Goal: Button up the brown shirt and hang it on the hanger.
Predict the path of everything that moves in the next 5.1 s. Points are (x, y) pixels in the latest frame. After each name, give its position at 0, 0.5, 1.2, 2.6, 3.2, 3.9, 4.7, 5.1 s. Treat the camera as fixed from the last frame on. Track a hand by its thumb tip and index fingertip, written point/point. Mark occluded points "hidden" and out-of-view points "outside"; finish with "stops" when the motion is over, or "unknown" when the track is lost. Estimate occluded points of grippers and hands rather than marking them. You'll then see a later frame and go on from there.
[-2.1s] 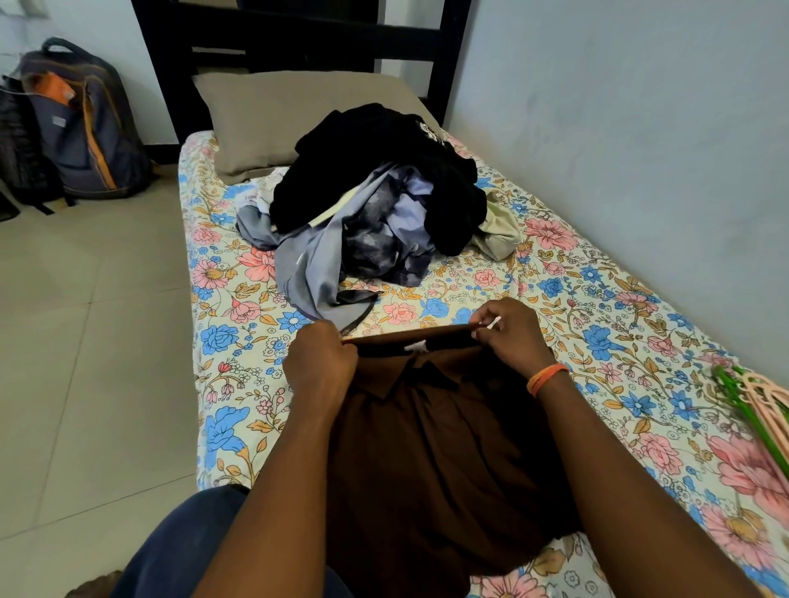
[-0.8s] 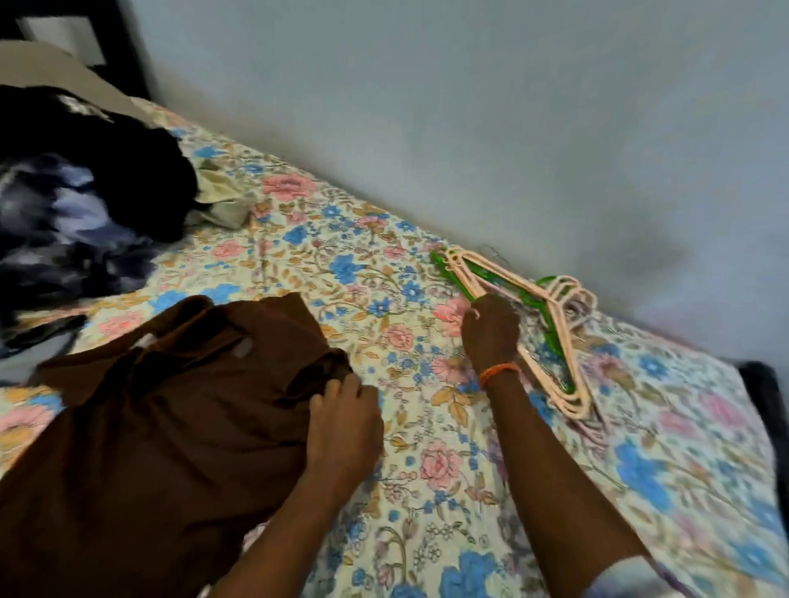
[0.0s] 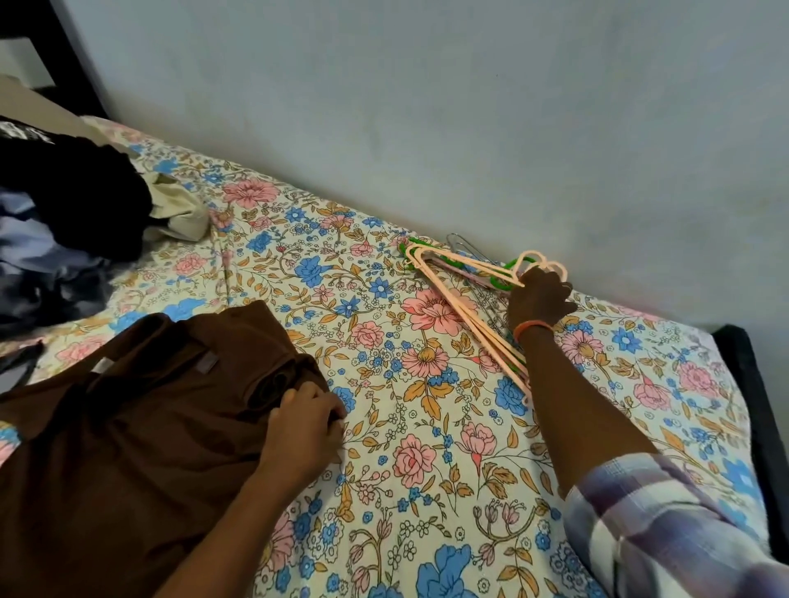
brown polo shirt: (136, 450) (136, 450) (180, 475) (70, 423) (38, 436) (47, 434) outside hidden
peach plastic hanger: (487, 290) (351, 280) (104, 212) outside outside outside hidden hidden
left hand: (344, 411)/(348, 406) (235, 391)/(242, 387) (23, 408)/(11, 417) outside outside outside outside unknown
right hand: (524, 290)/(528, 283) (380, 256)/(385, 258) (185, 209)/(170, 224) outside/(55, 259) outside/(57, 301) (36, 298)/(49, 301) outside unknown

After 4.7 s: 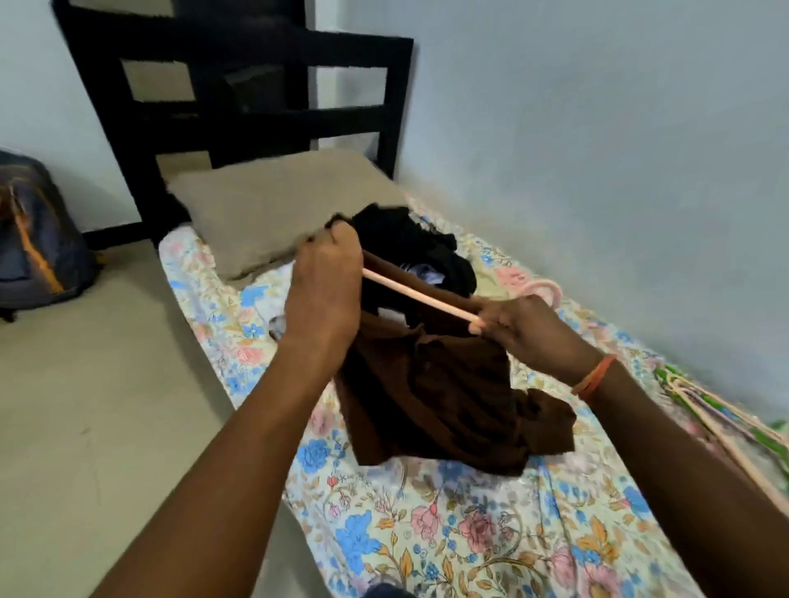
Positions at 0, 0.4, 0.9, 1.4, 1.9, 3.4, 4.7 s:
brown polo shirt: (432, 388) (688, 243) outside hidden hidden hidden hidden
peach plastic hanger: (432, 302) (737, 111) outside hidden hidden hidden hidden
left hand: (334, 264)/(344, 255) (669, 109)/(685, 87) outside unknown
right hand: (482, 325)/(490, 336) (668, 178)/(640, 195) outside unknown

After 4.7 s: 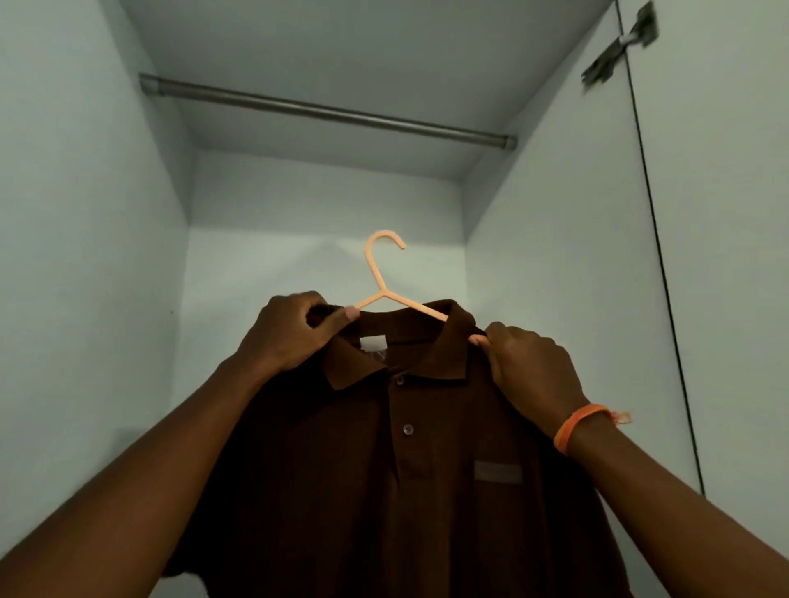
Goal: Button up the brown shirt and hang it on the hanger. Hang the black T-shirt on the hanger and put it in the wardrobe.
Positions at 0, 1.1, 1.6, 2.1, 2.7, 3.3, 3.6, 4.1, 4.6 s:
brown polo shirt: (401, 493) (478, 307) (496, 327) (550, 318) (579, 362) hidden hidden hidden hidden
peach plastic hanger: (386, 296) (474, 169) (489, 185) (490, 183) hidden hidden hidden hidden hidden
left hand: (358, 306)/(331, 325) (508, 264)/(486, 246) (510, 271)/(495, 265) (463, 309)/(442, 295) outside unknown
right hand: (472, 339)/(492, 349) (509, 176)/(511, 168) (527, 189)/(528, 179) (485, 285)/(496, 256) (340, 591)/(354, 559) unknown

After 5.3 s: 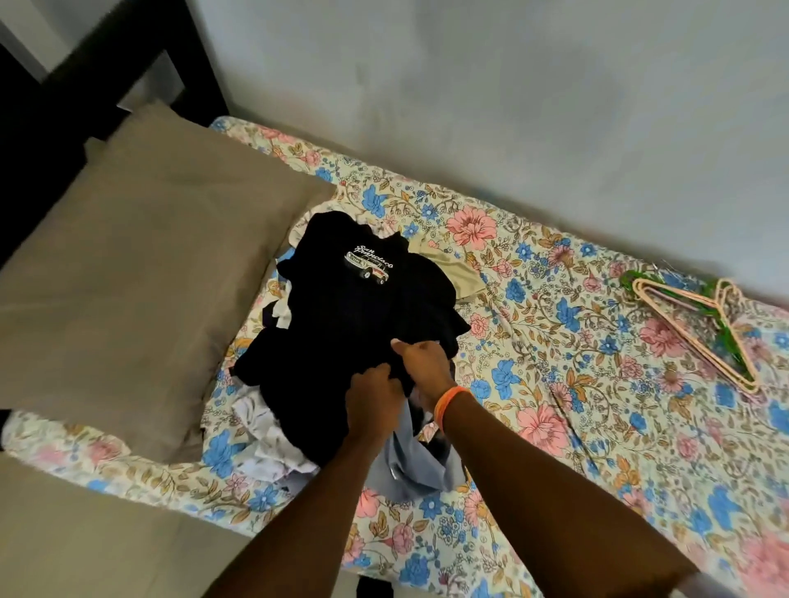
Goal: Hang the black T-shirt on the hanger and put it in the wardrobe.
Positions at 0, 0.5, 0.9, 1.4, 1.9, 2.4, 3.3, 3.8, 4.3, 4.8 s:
black printed T-shirt: (351, 321) (401, 333) (501, 410) (523, 447) (514, 469) (534, 439) (498, 426) (508, 432) (518, 430) (571, 430)
peach plastic hanger: (700, 327) (700, 327) (700, 327) (700, 327) (700, 327) (700, 327) (694, 325) (672, 366) (639, 381) (729, 366)
left hand: (395, 378)/(394, 385) (491, 376)/(499, 383) (573, 428)/(574, 418) (542, 437)/(549, 436) (548, 436)/(529, 419) (580, 385)/(557, 376) (542, 367)/(538, 356) (555, 372)/(554, 358) (572, 366)/(566, 362) (642, 350)/(636, 356)
right hand: (393, 342)/(406, 360) (526, 381)/(520, 382) (666, 464)/(649, 437) (613, 466)/(608, 451) (577, 437)/(575, 430) (626, 406)/(633, 400) (698, 346)/(692, 342) (667, 388)/(656, 386) (653, 373)/(659, 357) (772, 361)/(762, 354)

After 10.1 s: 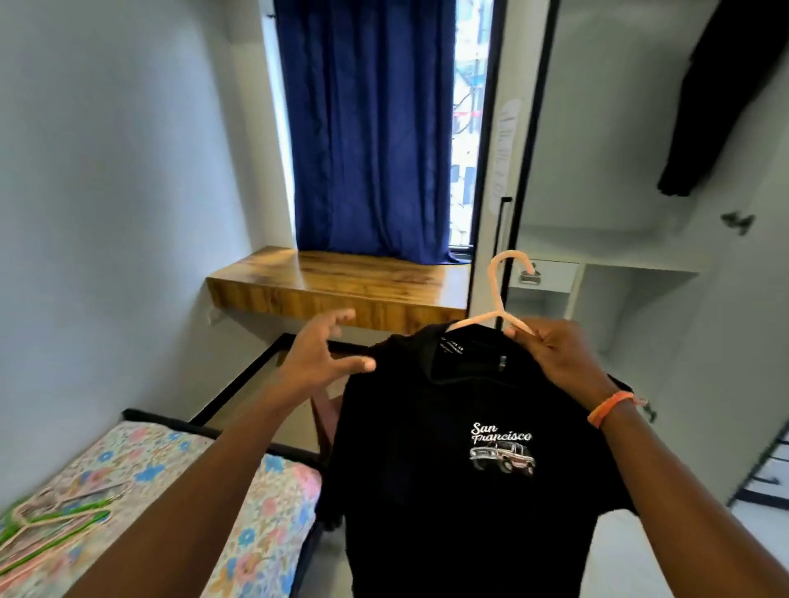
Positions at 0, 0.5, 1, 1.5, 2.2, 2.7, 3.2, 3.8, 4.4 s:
black printed T-shirt: (475, 469) (577, 370) (638, 339) (658, 309) (628, 285) (639, 267) (637, 275) (625, 279) (613, 270)
peach plastic hanger: (497, 314) (646, 271) (697, 248) (676, 229) (660, 223) (661, 212) (645, 231) (643, 231) (629, 221)
left hand: (376, 365)/(369, 326) (499, 284)/(498, 284) (594, 266)/(589, 274) (603, 236)/(602, 236) (586, 233)/(584, 226) (618, 222)/(612, 229) (610, 226)/(609, 221) (641, 235)/(637, 227) (623, 224)/(633, 215)
right hand: (509, 327)/(518, 347) (652, 280)/(664, 302) (701, 251)/(703, 274) (681, 238)/(695, 251) (652, 224)/(656, 232) (652, 214)/(646, 219) (644, 228)/(635, 222) (631, 233)/(628, 215) (661, 235)/(664, 242)

